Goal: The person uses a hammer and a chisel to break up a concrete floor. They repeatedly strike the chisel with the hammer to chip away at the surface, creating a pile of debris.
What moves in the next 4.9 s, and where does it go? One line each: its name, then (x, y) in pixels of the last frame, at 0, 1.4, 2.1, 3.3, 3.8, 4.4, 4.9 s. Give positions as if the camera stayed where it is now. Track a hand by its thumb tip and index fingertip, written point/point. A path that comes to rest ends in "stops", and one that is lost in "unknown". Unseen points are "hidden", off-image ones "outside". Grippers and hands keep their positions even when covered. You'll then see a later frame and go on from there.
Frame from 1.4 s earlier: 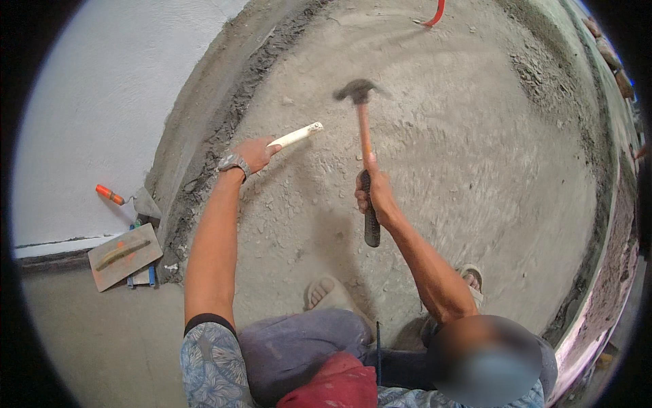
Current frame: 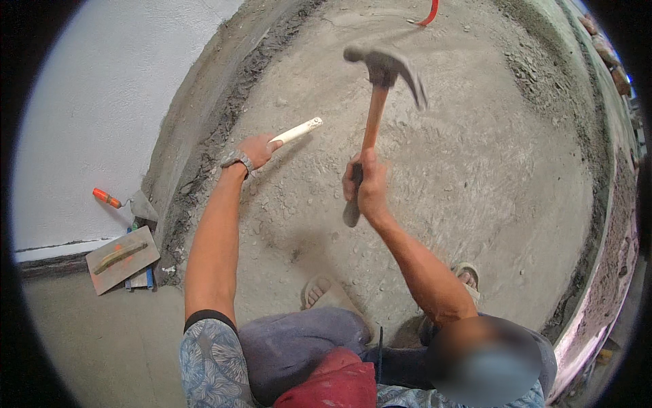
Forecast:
claw hammer with orange handle and black grip: (371, 131) (347, 153) (369, 133) (356, 163) (389, 123) (400, 138) (410, 138)
left hand: (281, 143)/(272, 145) (276, 143)/(269, 144) (278, 150)/(273, 149) (284, 150)/(278, 148) (281, 146)/(274, 160) (282, 150)/(272, 160) (279, 153)/(269, 160)
right hand: (369, 151)/(351, 179) (350, 153)/(350, 184) (374, 145)/(363, 177) (355, 166)/(355, 196) (381, 160)/(362, 184) (385, 164)/(365, 186) (393, 168)/(367, 186)

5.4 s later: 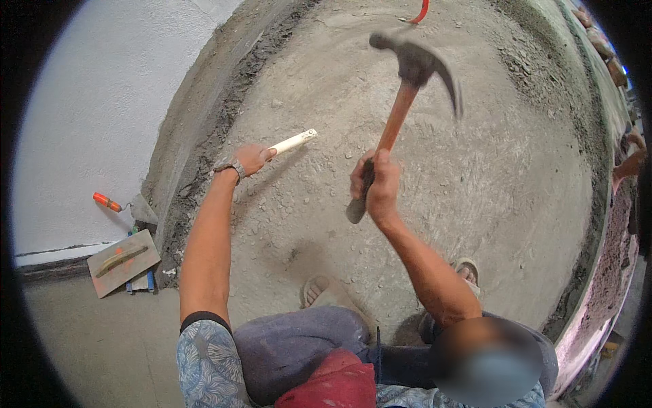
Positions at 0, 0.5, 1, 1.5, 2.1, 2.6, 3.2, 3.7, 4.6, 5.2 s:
claw hammer with orange handle and black grip: (393, 124) (393, 126) (370, 159) (359, 170) (354, 184) (380, 131) (356, 164) (364, 159) (372, 136) (369, 130)
chisel with white tube handle: (280, 147) (289, 147) (285, 149) (282, 149) (279, 141) (289, 137) (289, 139) (289, 136) (288, 136) (286, 126)
left hand: (275, 152)/(263, 163) (282, 149)/(270, 162) (280, 151)/(271, 153) (277, 151)/(268, 151) (275, 148)/(261, 153) (284, 148)/(278, 144) (283, 148)/(279, 139) (286, 144)/(278, 139) (282, 143)/(277, 137) (280, 137)/(273, 135)
right hand: (384, 155)/(361, 178) (372, 151)/(379, 175) (359, 188)/(368, 198) (350, 200)/(356, 209) (348, 211)/(354, 218) (353, 161)/(361, 170) (345, 180)/(353, 188) (343, 181)/(350, 187) (360, 163)/(367, 172) (356, 161)/(365, 169)

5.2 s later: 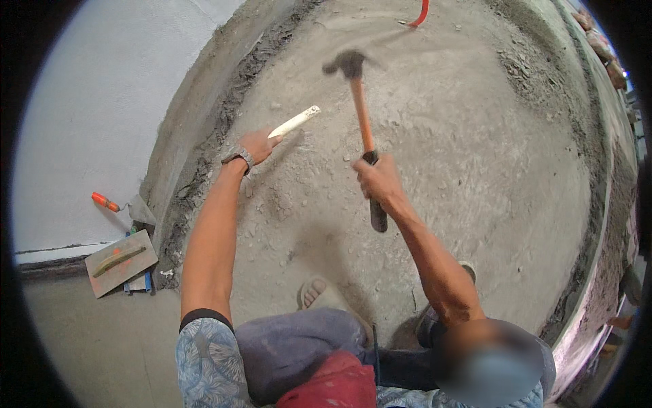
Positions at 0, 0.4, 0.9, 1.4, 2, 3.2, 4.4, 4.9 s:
claw hammer with orange handle and black grip: (367, 134) (348, 150) (354, 151) (368, 142) (352, 158) (351, 153) (368, 139) (346, 148)
right hand: (354, 164)/(362, 172) (343, 174)/(351, 180) (346, 175)/(353, 180) (346, 167)/(352, 174) (348, 181)/(355, 188) (353, 149)/(354, 180) (372, 142)/(362, 171) (348, 149)/(349, 179)

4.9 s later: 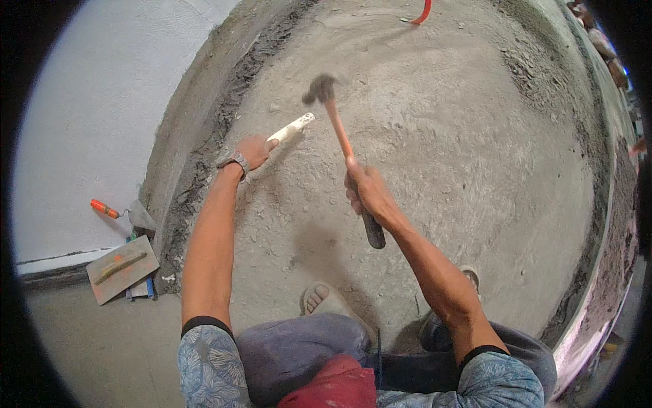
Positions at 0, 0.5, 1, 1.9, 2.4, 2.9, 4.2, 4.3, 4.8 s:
claw hammer with orange handle and black grip: (348, 153) (364, 161) (405, 128) (411, 137) (411, 138) (412, 137) (410, 139) (411, 140) (385, 173)
chisel with white tube handle: (282, 135) (282, 137) (317, 180) stops
left hand: (276, 141)/(265, 145) (279, 145)/(267, 145) (398, 228)/(401, 184) unknown
right hand: (351, 155)/(352, 185) (363, 165)/(368, 186) (456, 150)/(461, 142) (453, 163)/(456, 155) (457, 159)/(456, 157) (458, 159)/(455, 156) (454, 161)/(454, 155) (453, 165)/(456, 159) (393, 209)/(391, 217)

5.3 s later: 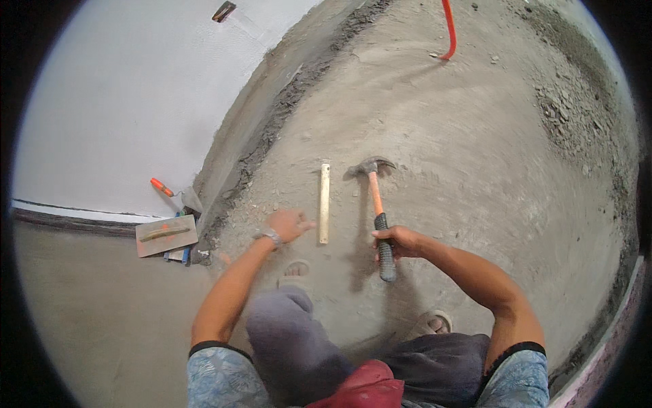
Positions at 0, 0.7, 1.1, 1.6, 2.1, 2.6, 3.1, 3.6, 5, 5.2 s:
claw hammer with orange handle and black grip: (379, 209) (379, 202) (367, 218) (301, 160) (286, 156) (291, 160) (296, 153) (309, 164) (317, 190) (331, 198)
chisel with white tube handle: (325, 203) (277, 175) (268, 171) (272, 170) (270, 171) (270, 170) (272, 168) (275, 170) (275, 164) (263, 157)
left hand: (314, 228)/(301, 222) (276, 193)/(276, 187) (267, 182)/(267, 172) (267, 182)/(267, 168) (265, 183)/(266, 167) (265, 181)/(266, 167) (266, 178)/(268, 163) (267, 181)/(270, 166) (269, 173)/(274, 160) (260, 165)/(263, 153)
right hand: (372, 233)/(374, 247) (374, 227)/(385, 231) (357, 236)/(373, 241) (293, 183)/(299, 198) (278, 176)/(285, 194) (283, 177)/(287, 194) (293, 168)/(299, 192) (306, 173)/(307, 197) (318, 192)/(315, 213) (329, 198)/(325, 218)

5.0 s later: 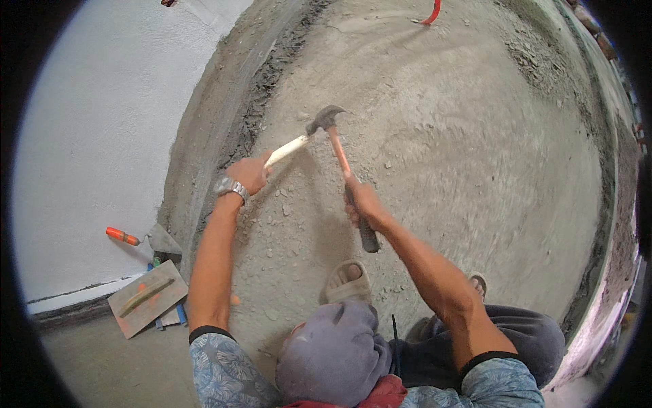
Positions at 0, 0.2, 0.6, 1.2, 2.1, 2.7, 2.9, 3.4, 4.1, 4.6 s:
claw hammer with orange handle and black grip: (346, 171) (362, 177) (356, 186) (366, 100) (341, 136) (341, 122) (351, 102) (332, 104) (319, 155) (313, 157)
chisel with white tube handle: (274, 157) (255, 152) (239, 157) (285, 119) (275, 125) (274, 125) (274, 127) (265, 137) (263, 141) (257, 151)
left hand: (267, 170)/(267, 154) (252, 163)/(250, 149) (239, 164)/(237, 153) (280, 131)/(276, 123) (268, 139)/(264, 128) (266, 140)/(262, 130) (265, 142)/(263, 130) (258, 152)/(253, 141) (259, 154)/(253, 141) (252, 163)/(247, 148)
right hand: (349, 173)/(350, 199) (361, 177)/(359, 203) (353, 194)/(362, 212) (368, 124)/(357, 159) (340, 133)/(340, 164) (344, 122)/(340, 155) (346, 119)/(332, 152) (337, 122)/(333, 156) (319, 154)/(324, 182) (314, 156)/(322, 187)

